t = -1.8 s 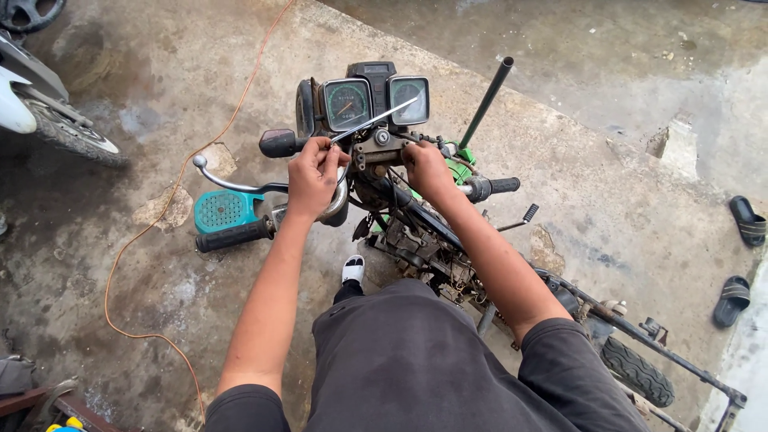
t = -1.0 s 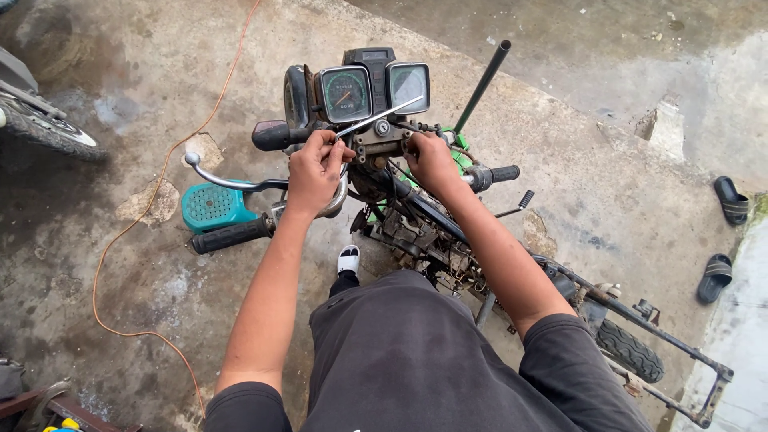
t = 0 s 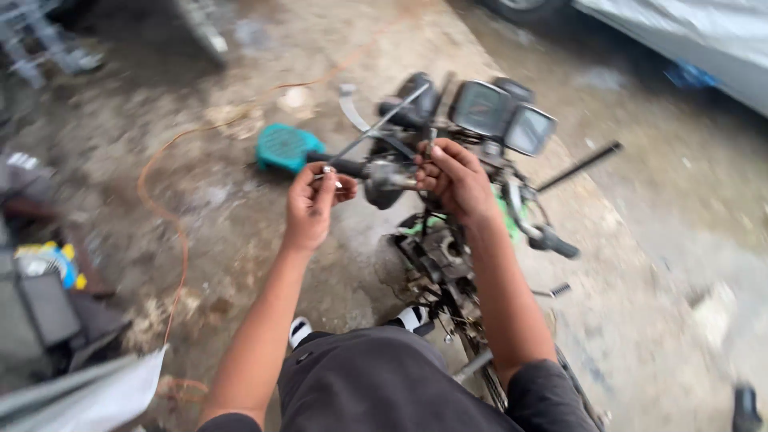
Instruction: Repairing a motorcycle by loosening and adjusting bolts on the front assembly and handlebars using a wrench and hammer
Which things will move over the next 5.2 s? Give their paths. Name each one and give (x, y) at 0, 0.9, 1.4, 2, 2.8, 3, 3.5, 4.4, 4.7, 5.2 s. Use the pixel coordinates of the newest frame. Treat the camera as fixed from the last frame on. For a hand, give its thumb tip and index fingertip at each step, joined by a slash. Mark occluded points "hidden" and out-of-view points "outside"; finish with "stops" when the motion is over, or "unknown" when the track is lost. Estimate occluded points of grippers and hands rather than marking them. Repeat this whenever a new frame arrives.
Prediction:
L-shaped chrome socket wrench: (378, 124) outside outside (251, 264) (506, 200) (498, 195) (488, 188) (502, 192) (476, 184) (481, 187)
steel bolt: (432, 139) outside outside hidden hidden hidden hidden hidden hidden hidden
left hand: (330, 175)/(334, 171) outside outside (198, 256)/(201, 251) (507, 178)/(512, 178) (505, 173)/(511, 176) (502, 174)/(506, 178) (507, 177)/(512, 179) (502, 178)/(506, 181) (500, 175)/(502, 178)
right hand: (435, 152)/(423, 148) outside outside (304, 287)/(305, 278) (501, 217)/(497, 214) (487, 211)/(481, 207) (469, 198)/(461, 190) (489, 206)/(472, 217) (472, 168)/(455, 178) (464, 185)/(449, 189)

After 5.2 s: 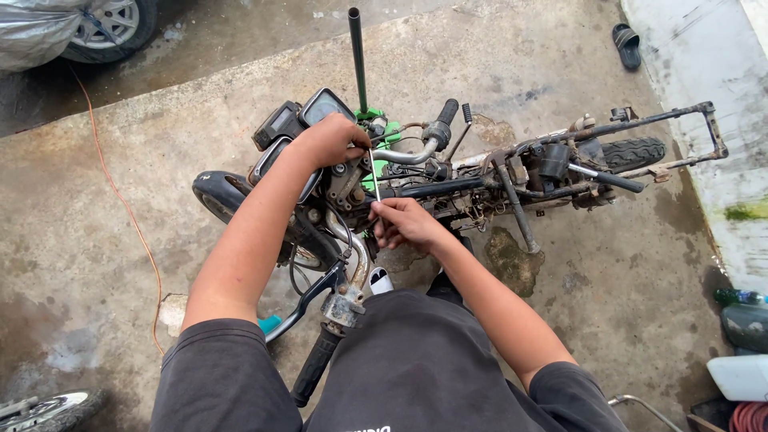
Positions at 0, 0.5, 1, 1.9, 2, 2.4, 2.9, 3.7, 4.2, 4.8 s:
L-shaped chrome socket wrench: (374, 180) (394, 154) (363, 189) (391, 166) (396, 158) (390, 185) (355, 191) (389, 176) (355, 189) (383, 183)
right hand: (373, 203)/(372, 219) (413, 168)/(419, 179) (354, 198)/(352, 213) (407, 188)/(410, 194) (413, 168)/(417, 166) (398, 208)/(399, 208) (344, 205)/(344, 211) (405, 208)/(406, 210) (343, 215)/(338, 218) (394, 219)/(392, 225)

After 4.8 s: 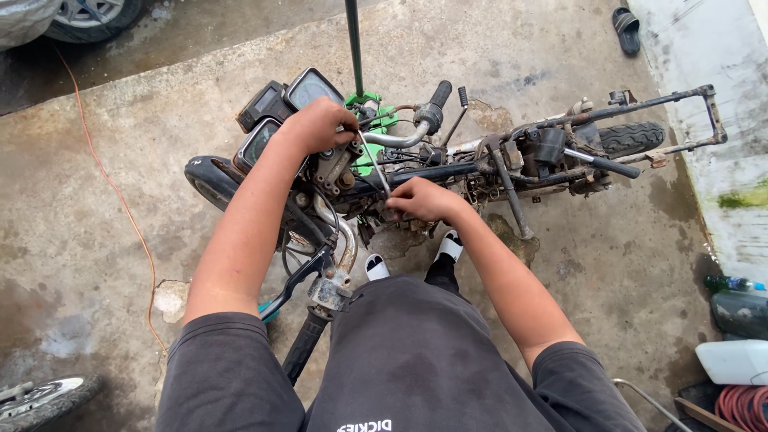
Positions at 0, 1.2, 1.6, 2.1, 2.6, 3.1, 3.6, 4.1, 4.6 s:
L-shaped chrome socket wrench: (376, 166) (394, 150) (345, 167) (374, 156) (386, 142) (343, 171) (384, 145) (368, 164) (373, 166)
left hand: (353, 137)/(356, 134) (371, 132)/(367, 127) (351, 136)/(357, 131) (350, 140)/(353, 133) (356, 132)/(357, 126) (350, 135)/(356, 131) stops
right hand: (387, 202)/(385, 208) (421, 181)/(422, 188) (331, 184)/(337, 197) (392, 201)/(390, 198) (417, 171)/(417, 168) (325, 190)/(327, 194) (417, 167)/(414, 165) (376, 215)/(381, 205) (387, 222)/(387, 221)

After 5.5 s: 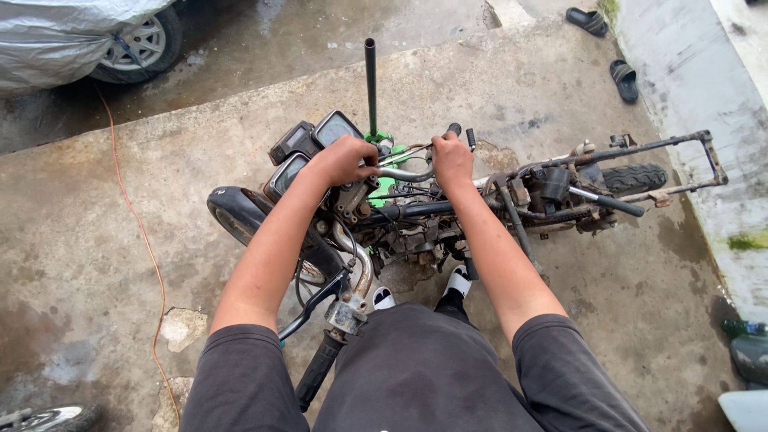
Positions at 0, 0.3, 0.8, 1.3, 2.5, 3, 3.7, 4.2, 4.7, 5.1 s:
L-shaped chrome socket wrench: (403, 154) (396, 143) (351, 123) (376, 198) (365, 129) (369, 196) (421, 154) (362, 150) (407, 196) (425, 162)
left hand: (378, 175)/(373, 166) (383, 169)/(375, 160) (379, 161)/(368, 168) (420, 287)/(404, 288) (385, 164)/(382, 165) (270, 224)/(264, 222) (388, 166)/(384, 163) (311, 169)/(308, 164) (363, 171)/(361, 157) (393, 167)/(388, 162)
right hand: (435, 147)/(435, 147) (411, 129)/(408, 121) (326, 89)/(324, 76) (361, 243)/(353, 239) (341, 83)/(345, 68) (346, 244)/(341, 239) (456, 149)/(456, 146) (316, 141)/(312, 135) (421, 250)/(410, 237) (455, 169)/(456, 164)

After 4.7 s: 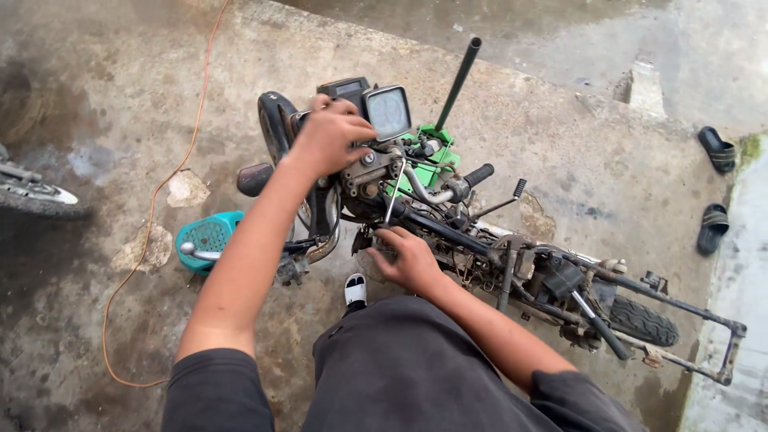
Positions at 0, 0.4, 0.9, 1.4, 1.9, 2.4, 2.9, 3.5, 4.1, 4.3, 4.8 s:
L-shaped chrome socket wrench: (394, 196) (435, 178) (386, 115) (393, 191) (437, 155) (363, 131) (403, 197) (411, 110) (374, 187) (399, 194) (409, 163)
left hand: (369, 150)/(375, 137) (404, 164)/(403, 157) (346, 130)/(344, 122) (385, 153)/(394, 142) (405, 165)/(403, 158) (296, 110)/(294, 95) (394, 162)/(404, 152) (393, 156)/(392, 146) (354, 132)/(374, 114) (395, 163)/(403, 160) (389, 161)/(393, 156)
right hand: (374, 249)/(373, 233) (457, 201)/(463, 197) (365, 72)/(364, 71) (373, 236)/(371, 232) (461, 160)/(469, 154) (329, 101)/(316, 90) (404, 257)/(396, 240) (410, 74)/(418, 91) (346, 230)/(344, 220) (397, 243)/(394, 234) (397, 161)/(399, 156)

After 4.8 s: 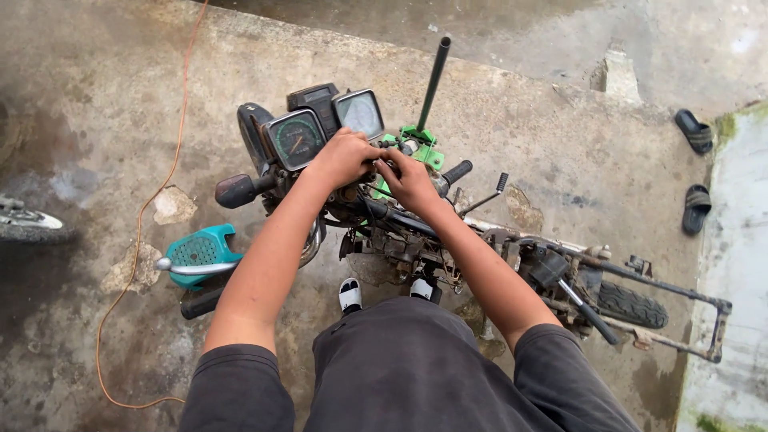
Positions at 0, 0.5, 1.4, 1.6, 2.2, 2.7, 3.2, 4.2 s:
L-shaped chrome socket wrench: (391, 166) (397, 163) (376, 136) (360, 152) outside outside outside outside
steel bolt: hidden (381, 158) (344, 148) (320, 175) outside outside outside hidden
left hand: (372, 165)/(375, 160) (380, 166)/(377, 154) (347, 154)/(331, 132) (322, 181)/(310, 167) outside outside outside outside
right hand: (379, 164)/(380, 160) (397, 176)/(401, 178) (352, 142)/(348, 143) (327, 167)/(325, 173) outside outside outside outside

